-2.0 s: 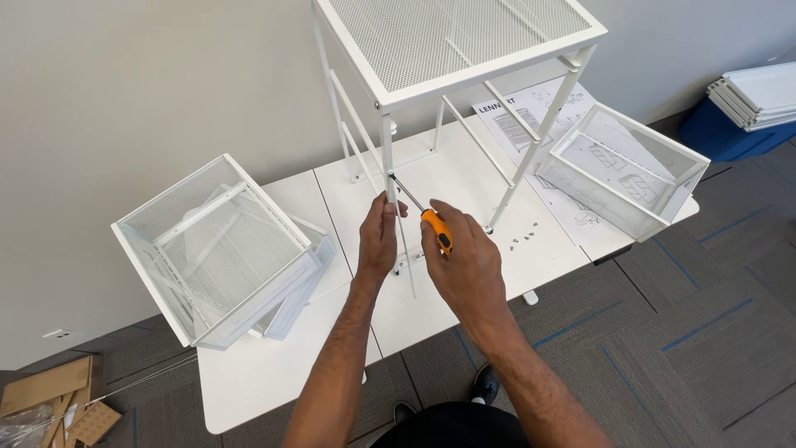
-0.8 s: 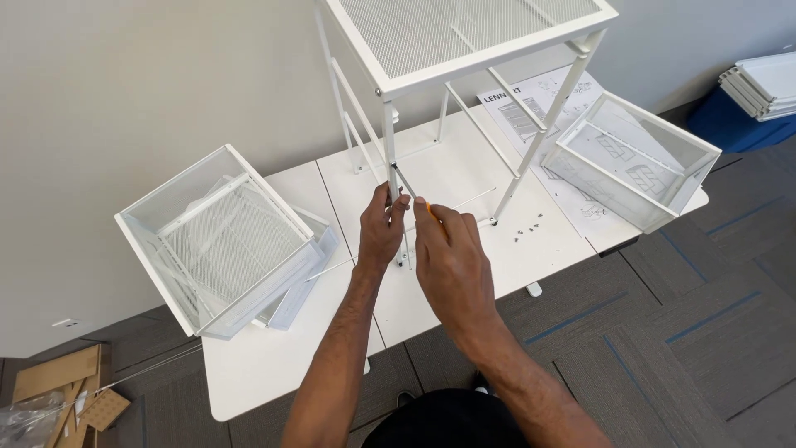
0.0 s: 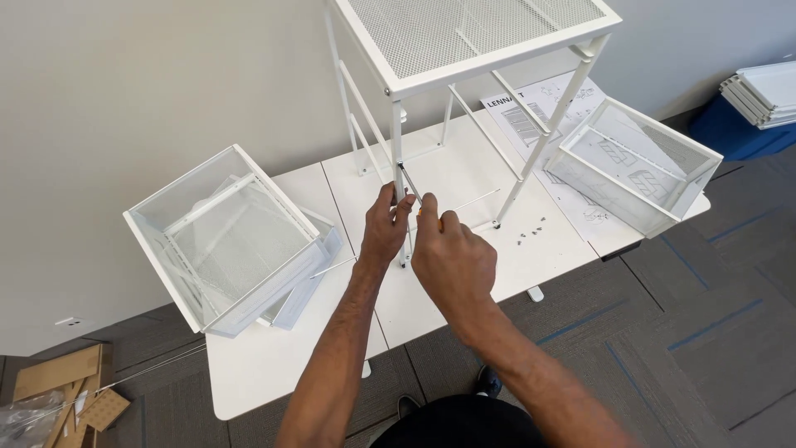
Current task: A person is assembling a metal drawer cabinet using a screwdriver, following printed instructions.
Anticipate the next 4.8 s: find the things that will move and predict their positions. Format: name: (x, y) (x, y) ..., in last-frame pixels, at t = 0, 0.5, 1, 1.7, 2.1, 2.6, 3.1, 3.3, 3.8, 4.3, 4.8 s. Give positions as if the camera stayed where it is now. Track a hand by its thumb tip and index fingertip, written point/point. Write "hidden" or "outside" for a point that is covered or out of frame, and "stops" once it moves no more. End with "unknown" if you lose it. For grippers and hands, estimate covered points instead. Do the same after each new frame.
orange-handled screwdriver: (419, 199) (428, 201) (442, 196) (428, 204) (434, 202) (430, 222) (432, 203) (419, 189) (428, 207) stops
right hand: (427, 218)/(432, 200) (442, 219)/(433, 184) (457, 195)/(444, 199) (437, 222)/(418, 203) (445, 228)/(437, 187) (427, 206)/(407, 219) (427, 217)/(436, 212) (441, 213)/(441, 179) (430, 225)/(429, 193) stops

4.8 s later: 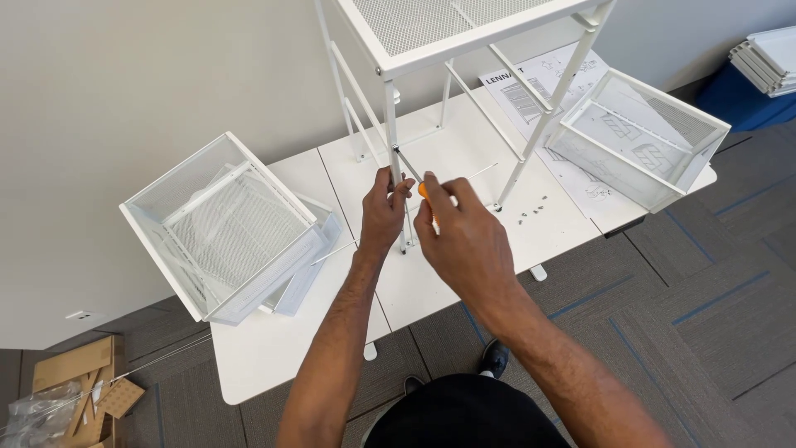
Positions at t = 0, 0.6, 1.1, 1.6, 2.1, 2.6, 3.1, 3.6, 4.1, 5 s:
orange-handled screwdriver: (423, 189) (427, 186) (424, 189) (412, 174) (421, 184) (421, 183) (421, 184) (423, 186) stops
right hand: (432, 205)/(428, 177) (432, 198)/(435, 192) (437, 202)/(419, 183) (427, 206)/(415, 183) (421, 194)/(429, 179) (423, 193)/(429, 178) (424, 196)/(428, 180) (427, 211)/(414, 186) (432, 209)/(424, 174) (430, 200)/(423, 169)

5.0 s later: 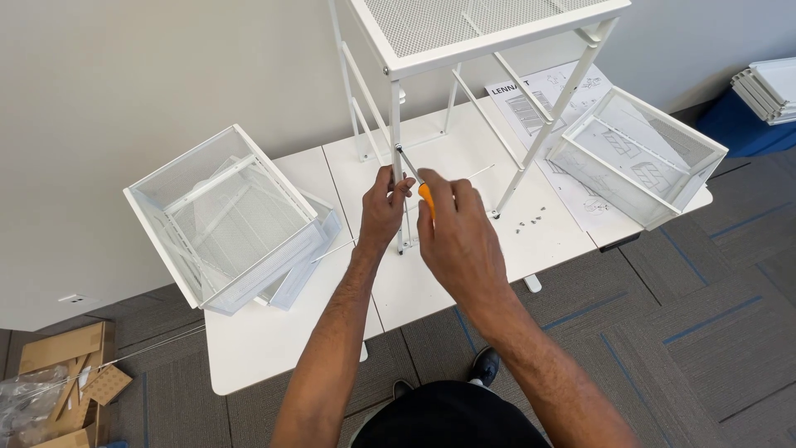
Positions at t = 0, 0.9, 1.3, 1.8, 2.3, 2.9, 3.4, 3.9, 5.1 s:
right hand: (432, 200)/(427, 169) (433, 211)/(423, 190) (433, 210)/(416, 196) (436, 200)/(433, 167) (427, 206)/(427, 186) (426, 208)/(422, 182) (429, 205)/(427, 189) (428, 207)/(434, 181) (437, 212)/(442, 183)

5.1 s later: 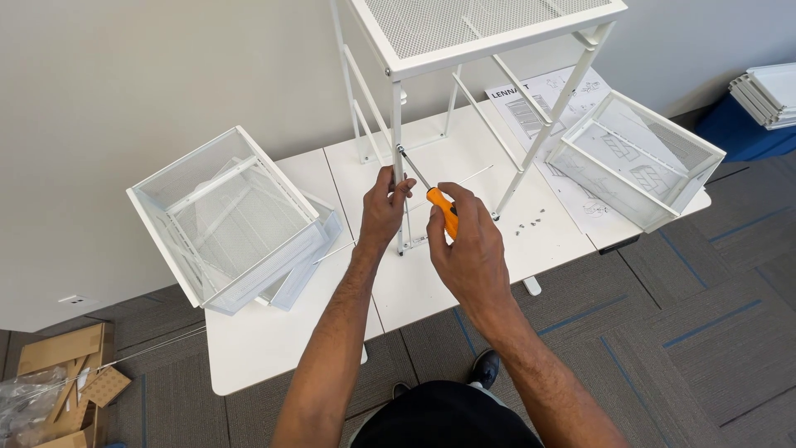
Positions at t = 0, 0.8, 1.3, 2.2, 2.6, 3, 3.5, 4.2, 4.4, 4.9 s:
orange-handled screwdriver: (433, 194) (434, 193) (436, 196) (436, 191) (435, 196) (438, 197) (453, 202) (553, 226) (575, 230) (562, 229)
white X-shaped cross brace: (408, 213) (408, 213) (408, 213) (408, 213) (408, 213) (406, 216) (405, 219) (419, 208) (433, 202) (442, 196)
small dark screw: (400, 149) (400, 149) (400, 149) (400, 149) (400, 149) (408, 155) (425, 165) (524, 199) (546, 211) (533, 224)
left hand: (413, 178)/(405, 175) (412, 178)/(404, 176) (412, 177)/(404, 176) (412, 177)/(404, 175) (411, 179)/(403, 176) (415, 180)/(405, 178) (414, 180)/(404, 178) (409, 185)/(396, 187) (406, 186)/(394, 189) (398, 192)/(386, 192)
right hand: (437, 211)/(442, 183) (433, 213)/(442, 187) (444, 214)/(437, 186) (439, 203)/(445, 185) (446, 215)/(435, 190) (447, 218)/(438, 193) (461, 219)/(455, 195) (555, 240)/(557, 222) (578, 242)/(579, 227) (567, 233)/(565, 229)

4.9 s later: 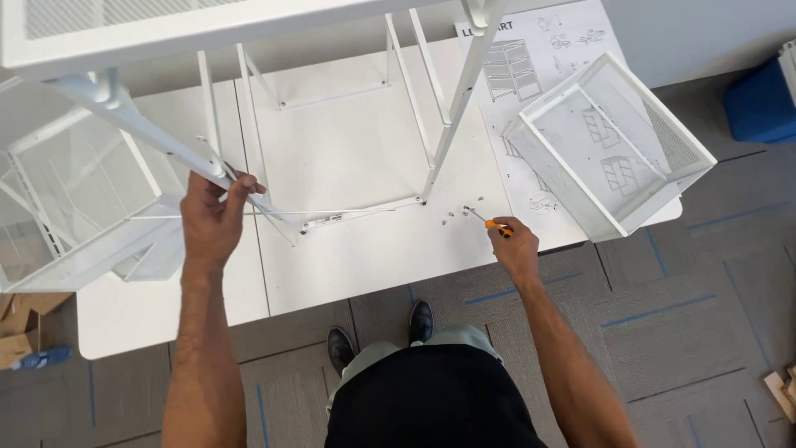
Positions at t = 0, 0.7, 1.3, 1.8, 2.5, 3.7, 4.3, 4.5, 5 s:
orange-handled screwdriver: (490, 224) (496, 220) (431, 222) (348, 210) (339, 241) (619, 192) (609, 179) (617, 181) (517, 168)
white X-shaped cross brace: (259, 214) (269, 214) (254, 213) (239, 217) (301, 219) (600, 158) (595, 146) stops
left hand: (249, 178)/(236, 175) (243, 179)/(229, 176) (249, 176)/(233, 171) (263, 167)/(253, 163) (281, 210)/(241, 157) (548, 206)/(549, 206) (550, 182)/(540, 170) (550, 189)/(540, 170) (385, 227)/(383, 212)
right hand: (492, 231)/(495, 223) (500, 223)/(500, 222) (423, 231)/(426, 224) (338, 203)/(340, 184) (343, 239)/(341, 231) (614, 187)/(612, 180) (607, 182)/(609, 173) (610, 181)/(617, 168) (490, 158)/(491, 142)

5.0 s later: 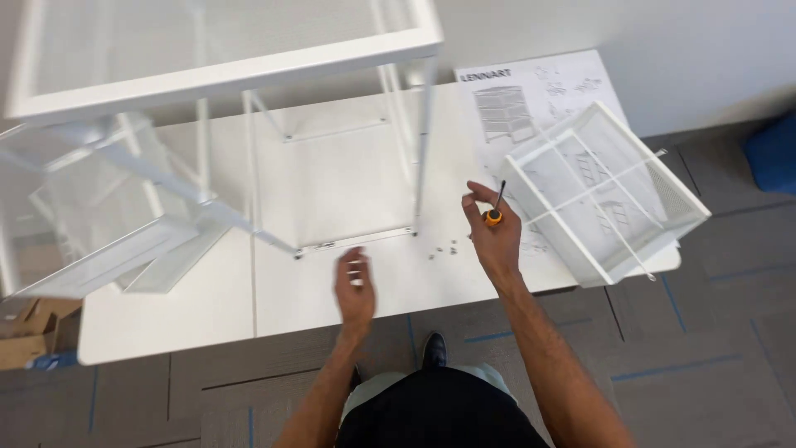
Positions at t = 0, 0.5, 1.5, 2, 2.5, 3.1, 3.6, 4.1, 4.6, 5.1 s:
orange-handled screwdriver: (494, 213) (440, 199) (458, 204) (418, 223) (330, 258) (372, 239) (456, 177) (461, 199) (465, 198) (476, 175)
white metal cabinet frame with mesh top: (292, 118) (288, 104) (285, 129) (240, 135) (275, 107) (269, 95) (284, 92) (250, 108) (250, 108) (243, 109)
left hand: (370, 260)/(370, 246) (226, 214)/(219, 191) (152, 189)/(187, 165) (252, 205)/(245, 177) (133, 60)/(101, 33) (136, 64)/(143, 54) (183, 163)/(177, 155) (261, 196)/(243, 185) (358, 94)/(364, 66) (356, 57)/(402, 113)
right hand: (467, 202)/(470, 187) (409, 183)/(421, 169) (426, 187)/(442, 177) (391, 204)/(389, 200) (297, 256)/(306, 225) (345, 229)/(353, 214) (439, 173)/(445, 153) (433, 213)/(443, 183) (447, 216)/(472, 191) (471, 208)/(480, 152)

